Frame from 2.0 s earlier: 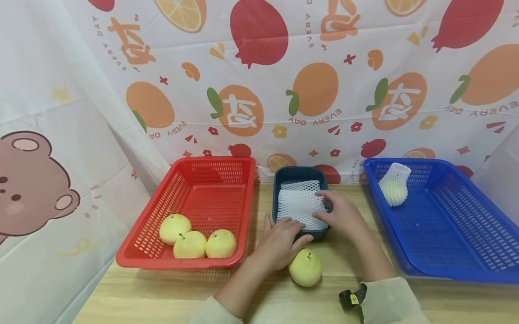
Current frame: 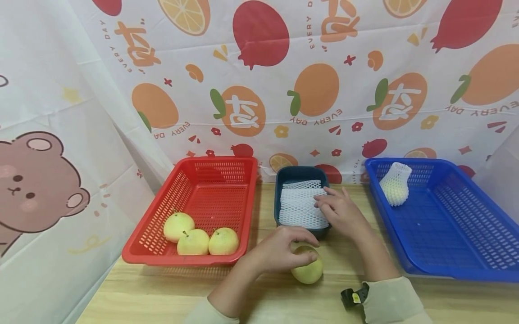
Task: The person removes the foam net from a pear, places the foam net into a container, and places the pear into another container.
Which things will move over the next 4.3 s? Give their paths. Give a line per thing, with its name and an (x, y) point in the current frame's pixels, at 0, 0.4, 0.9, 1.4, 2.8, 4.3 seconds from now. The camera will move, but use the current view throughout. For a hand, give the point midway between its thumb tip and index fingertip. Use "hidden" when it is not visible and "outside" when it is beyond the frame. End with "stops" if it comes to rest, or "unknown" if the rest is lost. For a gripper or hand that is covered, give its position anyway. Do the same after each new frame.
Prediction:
yellow pear: (307, 266) (307, 267) (308, 266) (307, 247) (299, 218) (273, 208)
left hand: (305, 253) (300, 256) (300, 254) (296, 234) (280, 202) (262, 194)
right hand: (304, 204) (305, 204) (307, 201) (296, 211) (284, 211) (260, 206)

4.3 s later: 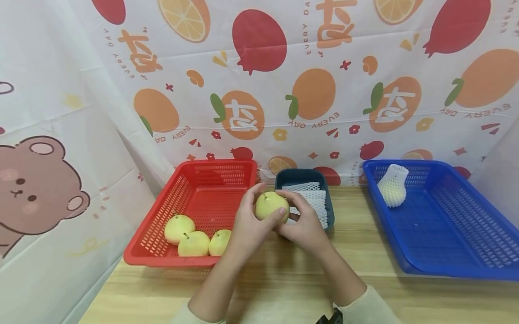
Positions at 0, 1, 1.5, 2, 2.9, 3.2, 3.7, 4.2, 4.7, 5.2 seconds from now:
yellow pear: (272, 209) (210, 203) (208, 213) (211, 220) stops
left hand: (261, 195) (202, 193) (200, 205) (202, 214) (202, 217) (202, 217) (201, 216) (209, 198) (250, 211) (296, 232)
right hand: (259, 207) (222, 246) (223, 250) (223, 250) (223, 250) (223, 251) (222, 251) (224, 248) (273, 216) (328, 201)

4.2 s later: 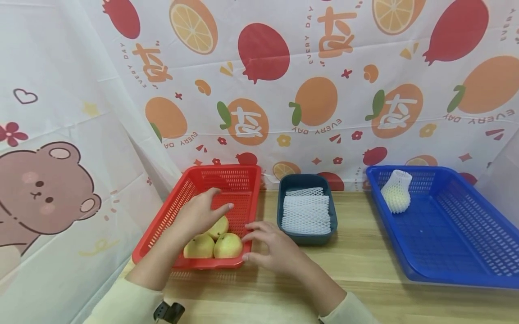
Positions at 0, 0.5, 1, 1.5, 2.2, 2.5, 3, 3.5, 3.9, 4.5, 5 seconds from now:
white foam net: (397, 190) (397, 190) (397, 190) (397, 190) (393, 190) (394, 192) (397, 191) (402, 175) (378, 193) (320, 250) (307, 261)
yellow pear: (397, 199) (397, 199) (397, 199) (397, 199) (395, 198) (396, 199) (399, 197) (405, 180) (381, 200) (325, 259) (309, 268)
left hand: (214, 200) (254, 214) (299, 235) (295, 236) (293, 238) (294, 238) (294, 236) (300, 235) (302, 227) (307, 245) (295, 248)
right hand: (228, 250) (276, 219) (329, 204) (372, 167) (383, 178) (386, 183) (391, 182) (400, 165) (380, 185) (317, 239) (299, 250)

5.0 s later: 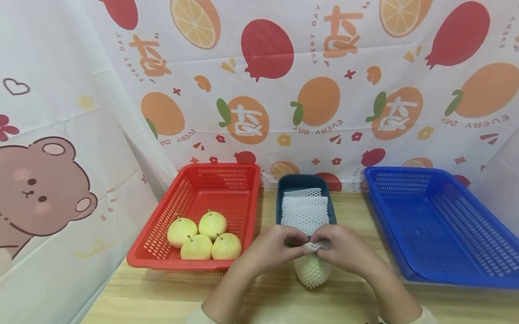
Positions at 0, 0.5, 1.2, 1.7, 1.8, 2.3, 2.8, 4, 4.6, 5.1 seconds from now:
white foam net: (312, 264) (310, 262) (311, 262) (311, 261) (311, 261) (312, 260) (312, 253) (322, 232) (311, 214) (303, 197)
left hand: (298, 249) (294, 251) (295, 257) (299, 254) (300, 253) (298, 249) (300, 244) (300, 236) (290, 221) (284, 209)
right hand: (301, 251) (293, 248) (302, 254) (299, 249) (299, 248) (298, 246) (294, 252) (300, 229) (301, 218) (299, 207)

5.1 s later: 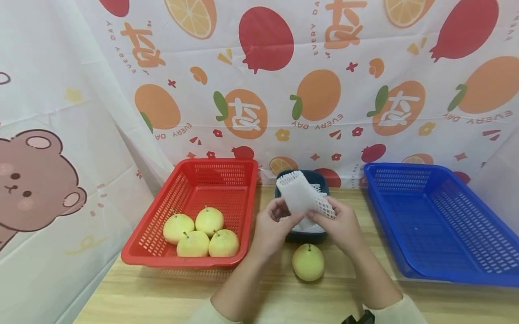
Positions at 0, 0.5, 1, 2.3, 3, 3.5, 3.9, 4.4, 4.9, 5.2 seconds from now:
white foam net: (303, 195) (326, 185) (307, 171) (296, 199) (304, 193) stops
yellow pear: (308, 263) (308, 263) (308, 263) (308, 263) (308, 263) (309, 263) (311, 259) (311, 243) (307, 239) (290, 222)
left hand: (283, 206) (271, 193) (288, 204) (296, 223) (296, 224) (296, 223) (293, 221) (303, 230) (301, 230) (280, 210)
right hand: (298, 205) (320, 190) (307, 174) (292, 198) (301, 183) (297, 249) (297, 248) (302, 229) (297, 221) (283, 218)

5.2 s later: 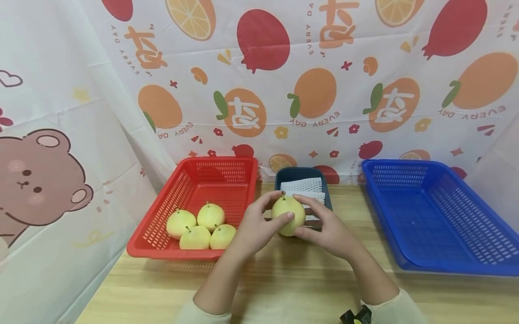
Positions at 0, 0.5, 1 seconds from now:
yellow pear: (288, 216) (259, 207) (230, 192)
left hand: (277, 203) (251, 200) (223, 188)
right hand: (281, 211) (247, 207) (218, 245)

